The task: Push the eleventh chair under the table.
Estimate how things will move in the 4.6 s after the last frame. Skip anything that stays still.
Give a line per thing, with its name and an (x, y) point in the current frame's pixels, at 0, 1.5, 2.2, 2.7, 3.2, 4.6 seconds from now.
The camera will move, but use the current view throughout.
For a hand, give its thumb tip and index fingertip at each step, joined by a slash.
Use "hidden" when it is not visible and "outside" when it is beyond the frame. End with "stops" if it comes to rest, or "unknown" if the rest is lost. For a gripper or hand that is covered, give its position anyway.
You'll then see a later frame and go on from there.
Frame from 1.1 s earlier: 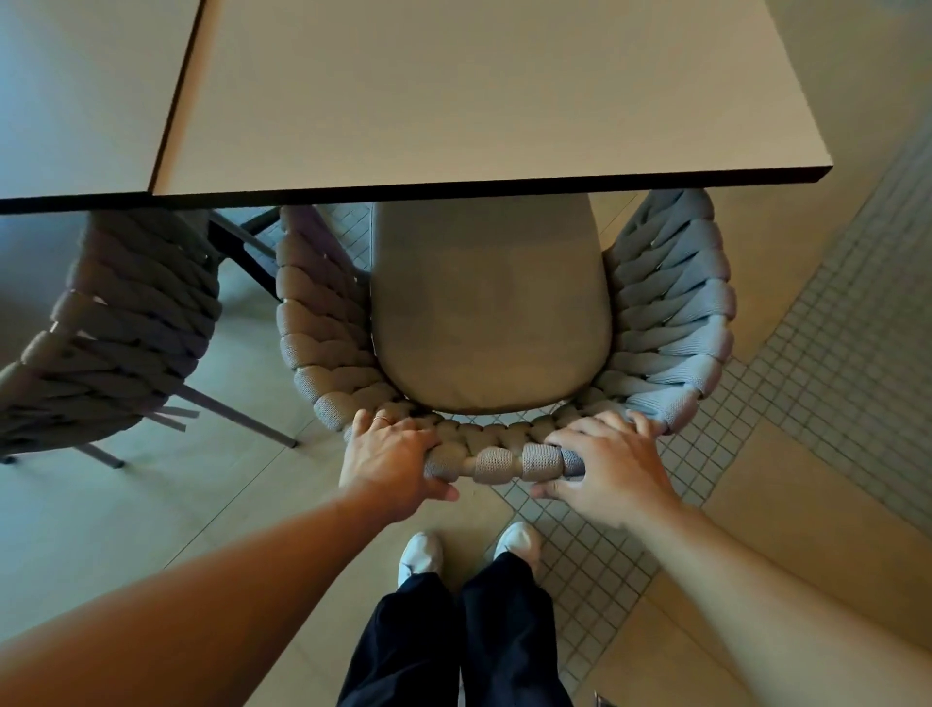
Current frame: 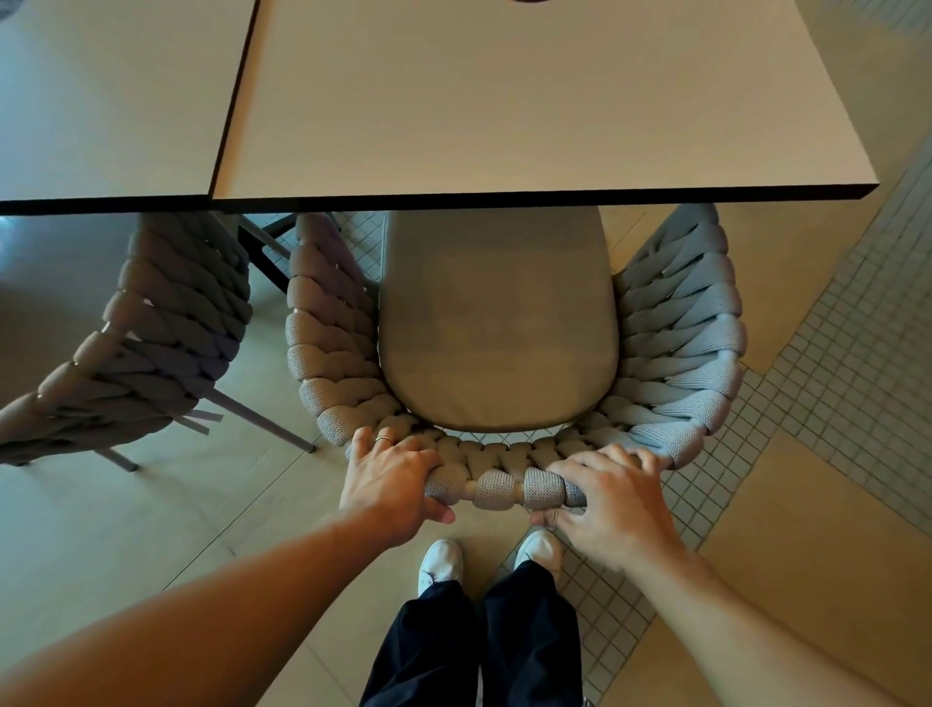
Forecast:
left hand: (466, 511)/(444, 461) (485, 503)/(465, 455) (478, 504)/(461, 452) (475, 505)/(456, 455) (474, 510)/(448, 465) (472, 496)/(458, 450)
right hand: (526, 513)/(546, 474) (546, 503)/(564, 467) (539, 507)/(559, 471) (532, 514)/(553, 473) (531, 515)/(551, 477) (533, 513)/(554, 470)

